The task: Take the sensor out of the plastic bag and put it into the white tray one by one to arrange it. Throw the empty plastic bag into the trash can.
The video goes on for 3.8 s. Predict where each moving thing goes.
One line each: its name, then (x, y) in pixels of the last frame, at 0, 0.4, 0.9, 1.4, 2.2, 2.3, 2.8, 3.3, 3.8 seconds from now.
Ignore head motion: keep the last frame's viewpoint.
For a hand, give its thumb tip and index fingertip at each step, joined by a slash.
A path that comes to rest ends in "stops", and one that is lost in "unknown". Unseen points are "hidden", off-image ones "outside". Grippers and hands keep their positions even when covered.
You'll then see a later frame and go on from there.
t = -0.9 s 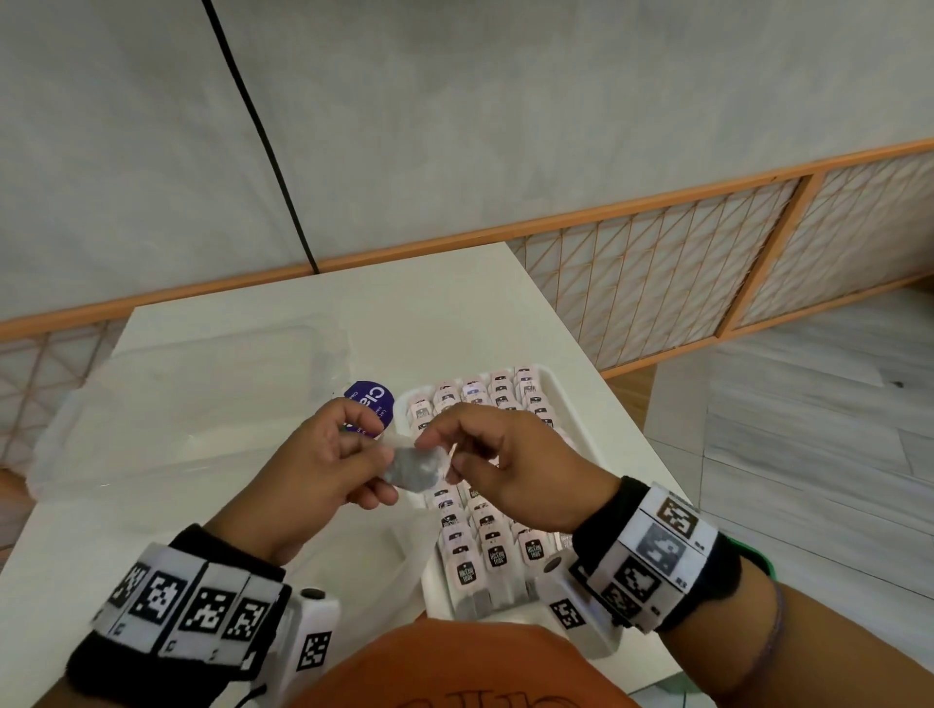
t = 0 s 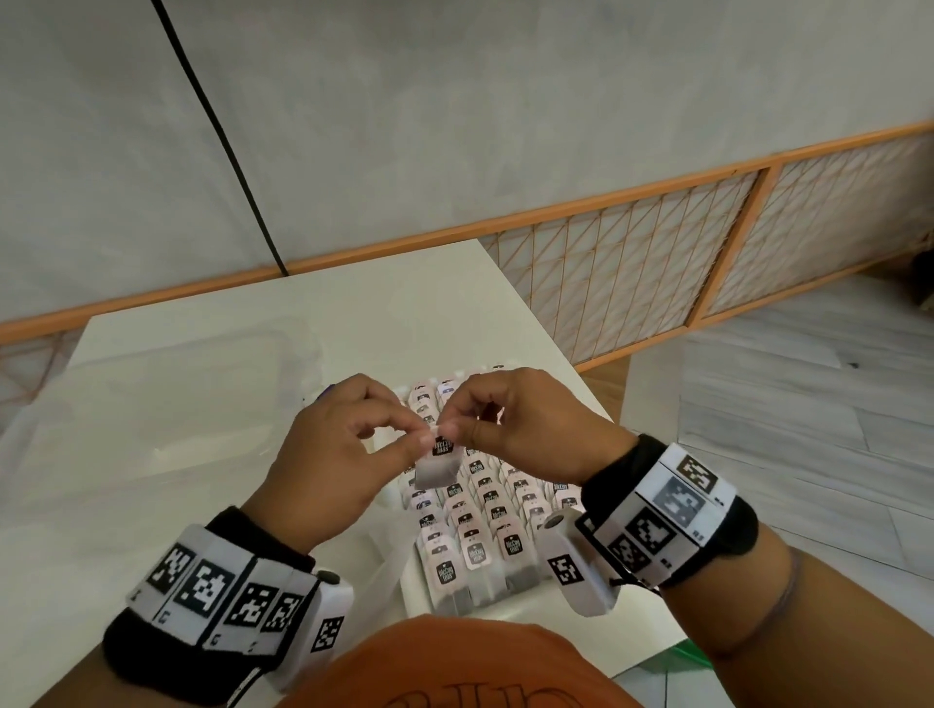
small white sensor packet with black label: (439, 458) (569, 472) (580, 516) (608, 489) (581, 532) (580, 532) (578, 528) (576, 527) hidden
left hand: (442, 439)/(436, 437) (477, 498)/(485, 485) (509, 557)/(552, 549) (535, 580)/(590, 552) (550, 567)/(576, 533) (549, 566)/(575, 527) (529, 587)/(544, 550) (551, 562)/(588, 533) (364, 574)/(346, 472)
right hand: (440, 429)/(440, 432) (570, 456)/(585, 466) (588, 506)/(586, 508) (622, 469)/(619, 475) (597, 514)/(589, 512) (605, 552)/(604, 541) (579, 516)/(584, 485) (582, 534)/(575, 525) (538, 500)/(531, 477)

